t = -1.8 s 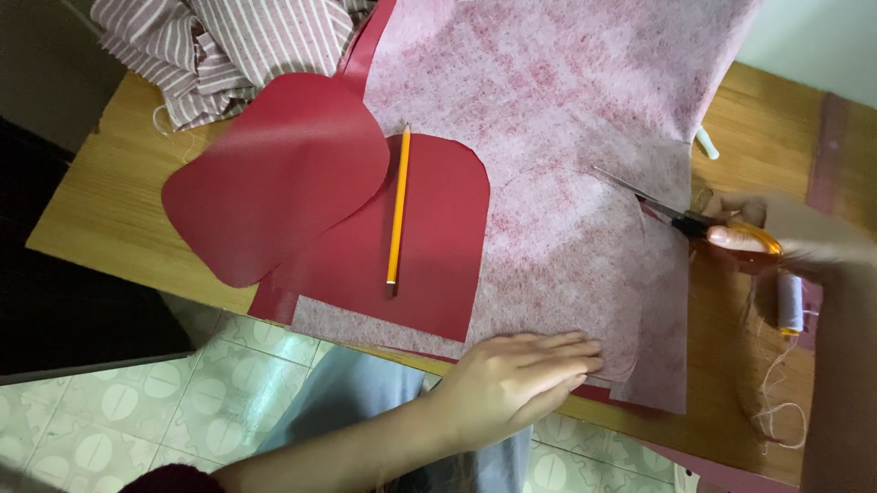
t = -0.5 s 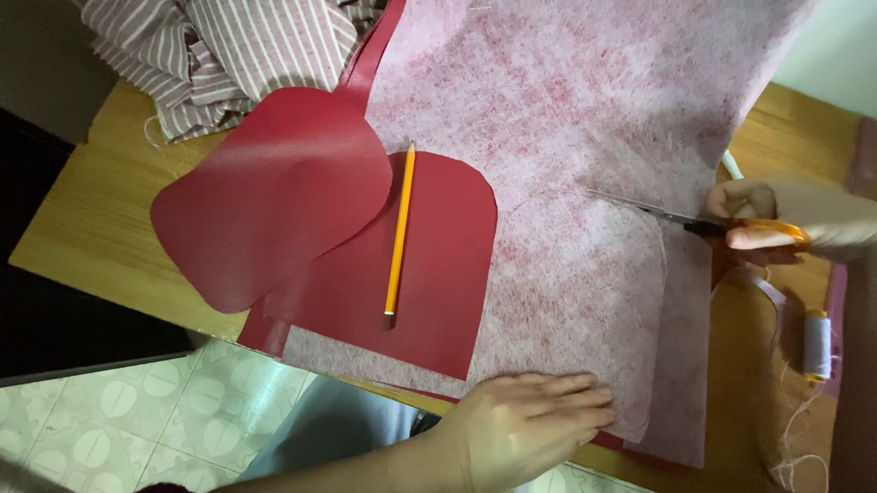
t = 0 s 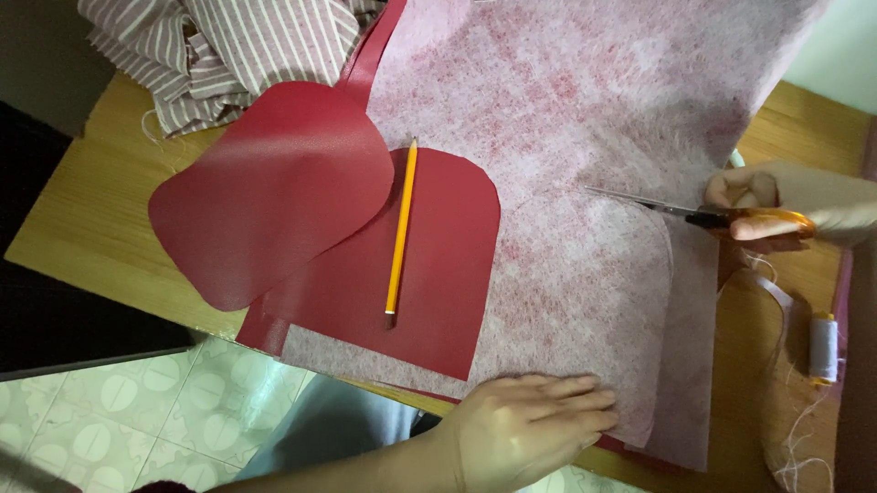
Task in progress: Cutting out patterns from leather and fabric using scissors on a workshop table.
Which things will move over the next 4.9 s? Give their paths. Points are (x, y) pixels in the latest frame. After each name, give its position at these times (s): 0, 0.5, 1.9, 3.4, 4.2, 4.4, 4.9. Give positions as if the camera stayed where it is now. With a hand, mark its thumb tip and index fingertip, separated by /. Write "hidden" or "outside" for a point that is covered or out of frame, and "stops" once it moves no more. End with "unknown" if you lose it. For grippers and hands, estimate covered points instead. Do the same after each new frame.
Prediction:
orange-handled scissors: (706, 216) (695, 209) (668, 190) (648, 168) (623, 155) (621, 161) (603, 162)
left hand: (594, 425)/(611, 422) (595, 428)/(612, 418) (577, 439)/(607, 414) (593, 437)/(608, 424) (585, 441)/(617, 428) (585, 443)/(618, 428) (579, 446)/(614, 413)
right hand: (729, 235)/(738, 223) (719, 229)/(730, 206) (690, 210)/(666, 205) (679, 173)/(641, 174) (675, 175)/(642, 173) (768, 158)/(733, 162) (702, 137)/(682, 156)

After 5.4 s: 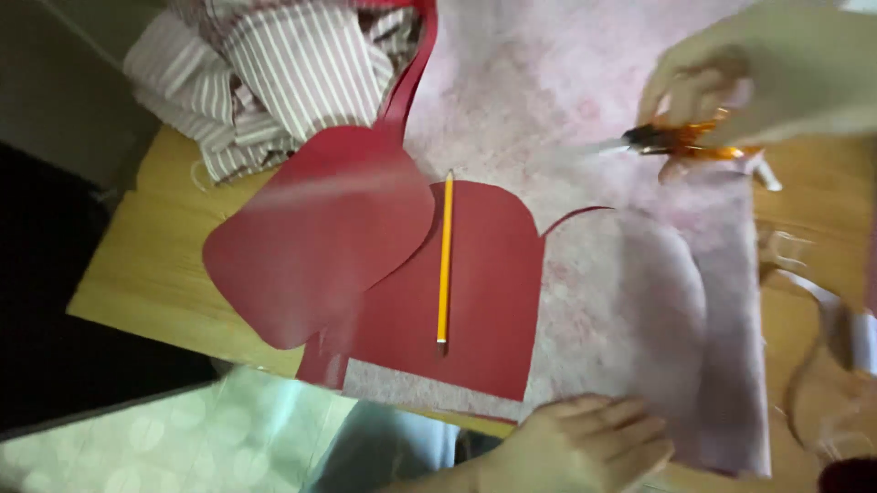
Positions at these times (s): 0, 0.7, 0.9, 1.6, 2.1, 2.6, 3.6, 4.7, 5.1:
orange-handled scissors: (650, 140) outside outside outside outside outside outside outside (712, 453)
rounded leather cutout with pale pink backing: (619, 322) (619, 322) (619, 322) (498, 328) (499, 334) (502, 339) (486, 391) (439, 198) (474, 245)
left hand: (662, 446)/(652, 454) (570, 448)/(572, 363) (568, 408)/(559, 334) (534, 488)/(539, 488) (562, 492)/outside outside outside (513, 390)/(521, 332) (538, 346)/(528, 292)
right hand: (808, 226)/(767, 224) outside outside outside outside outside outside outside (700, 455)/(677, 442)

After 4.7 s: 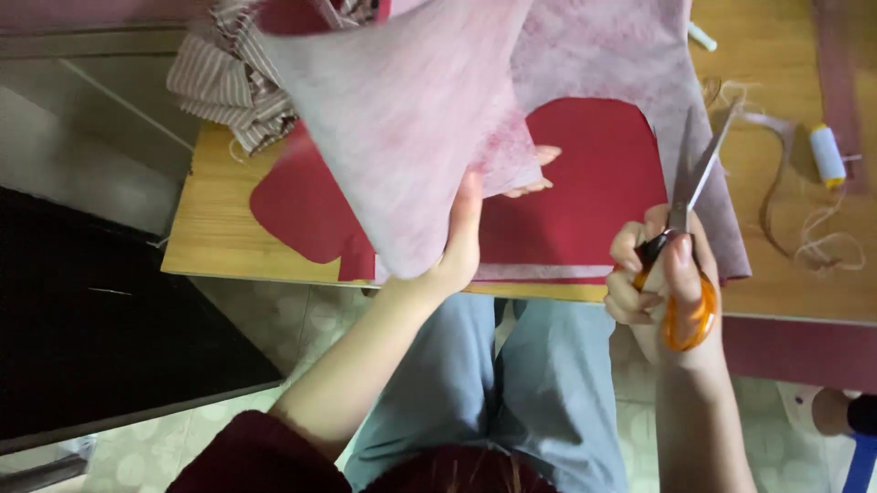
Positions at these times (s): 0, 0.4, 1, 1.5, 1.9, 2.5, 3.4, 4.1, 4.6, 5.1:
orange-handled scissors: (676, 233) (643, 211) (636, 219) (622, 287) (610, 371) (579, 368) (584, 369) (595, 364) (626, 155) (614, 137)
rounded leather cutout with pale pink backing: (411, 123) (448, 166) (424, 156) (471, 229) (488, 255) (500, 265) (495, 280) (489, 247) (489, 39) (510, 29)
left hand: (472, 183)/(467, 143) (495, 173)/(487, 155) (487, 164)/(507, 168) (502, 261)/(549, 279) (521, 306)/(553, 313) (537, 326)/(525, 367) (543, 347)/(551, 314) (536, 324)/(532, 277) (548, 129)/(542, 87) (564, 92)/(558, 118)
right hand: (678, 239)/(651, 241) (632, 213)/(622, 220) (616, 218)/(618, 221) (609, 286)/(601, 297) (588, 371)/(583, 378) (564, 378)/(538, 370) (566, 382)/(551, 341) (577, 381)/(571, 380) (592, 159)/(584, 150) (581, 140)/(586, 120)

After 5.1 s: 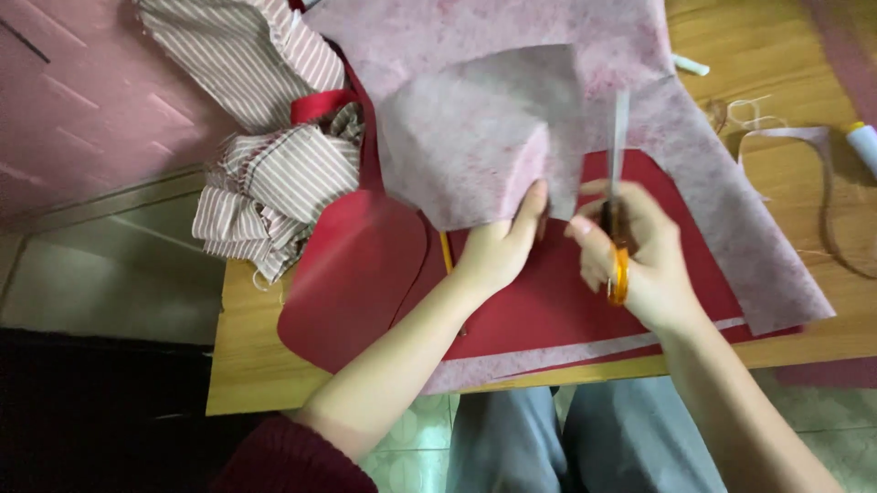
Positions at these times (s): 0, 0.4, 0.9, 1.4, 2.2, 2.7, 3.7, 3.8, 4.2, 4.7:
orange-handled scissors: (615, 205) (667, 201) (677, 200) (671, 200) (629, 212) (631, 216) stops
rounded leather cutout with pale pink backing: (480, 137) (529, 141) (535, 130) (534, 147) (534, 134) (540, 141) (550, 144) stops
left hand: (550, 175)/(553, 191) (574, 214)/(578, 191) (532, 186)/(516, 167) (533, 186)/(535, 173) (543, 183)/(540, 178) (535, 192)/(538, 169) (554, 194)/(551, 201) (557, 193)/(550, 204) (556, 195)/(549, 200) (550, 199)/(549, 190)
right hand: (581, 217)/(581, 192) (613, 200)/(645, 179) (625, 199)/(645, 178) (624, 194)/(641, 164) (595, 220)/(582, 227) (596, 220)/(588, 234) (593, 223)/(590, 238) (594, 224)/(592, 241) stops

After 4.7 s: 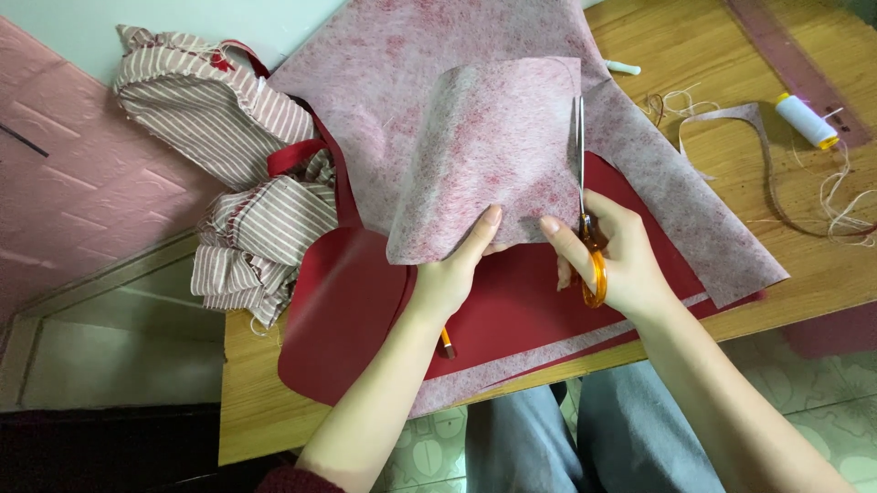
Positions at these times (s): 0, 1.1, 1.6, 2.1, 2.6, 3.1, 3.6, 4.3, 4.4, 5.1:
rounded leather cutout with pale pink backing: (489, 156) (488, 156) (490, 157) (494, 160) (495, 160) (492, 159) (486, 157) (507, 167) stops
left hand: (500, 204)/(500, 196) (502, 197)/(501, 204) (508, 200)/(505, 213) (511, 204)/(508, 219) (505, 201)/(505, 216) (503, 201)/(504, 210) (493, 200)/(494, 197) (516, 208)/(513, 225) stops
right hand: (544, 222)/(554, 240) (539, 222)/(553, 238) (548, 219)/(557, 240) (550, 218)/(558, 236) (549, 218)/(557, 235) (546, 217)/(559, 237) (543, 220)/(558, 238) (553, 216)/(566, 242) (559, 212)/(568, 240) (558, 210)/(569, 233)

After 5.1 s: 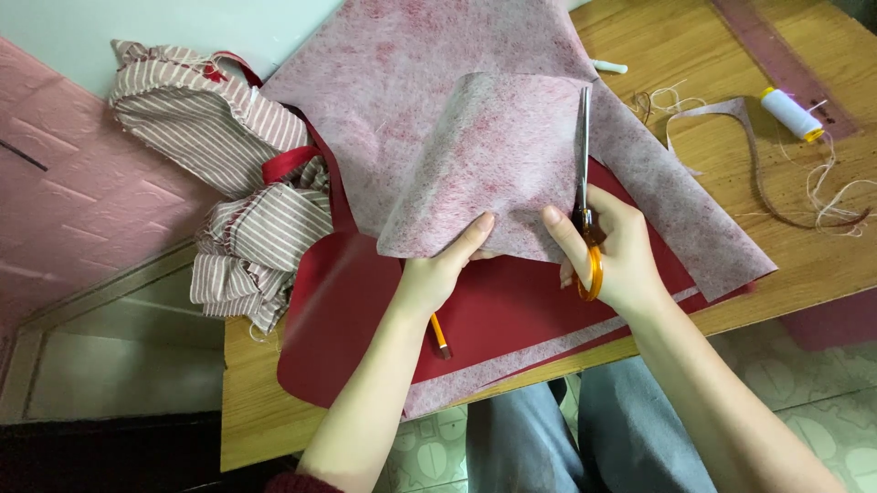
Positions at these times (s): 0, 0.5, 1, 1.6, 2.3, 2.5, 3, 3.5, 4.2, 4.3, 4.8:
rounded leather cutout with pale pink backing: (491, 167) (477, 164) (485, 176) (486, 175) (469, 170) (461, 166) (441, 163) (459, 167) (468, 165) (467, 165) (459, 163)
left hand: (501, 209)/(500, 224) (484, 207)/(484, 221) (484, 212)/(484, 225) (486, 211)/(486, 222) (464, 214)/(467, 207) (452, 212)/(450, 189) (422, 196)/(404, 163) (442, 195)/(431, 176) (456, 196)/(445, 177) (455, 194)/(444, 174) (446, 191)/(436, 172)
right hand: (546, 210)/(557, 232) (541, 217)/(550, 226) (551, 209)/(558, 238) (552, 206)/(559, 240) (549, 215)/(551, 230) (544, 216)/(549, 231) (537, 228)/(544, 236) (559, 209)/(550, 237) (565, 202)/(555, 239) (563, 202)/(555, 240) (555, 208)/(551, 235)

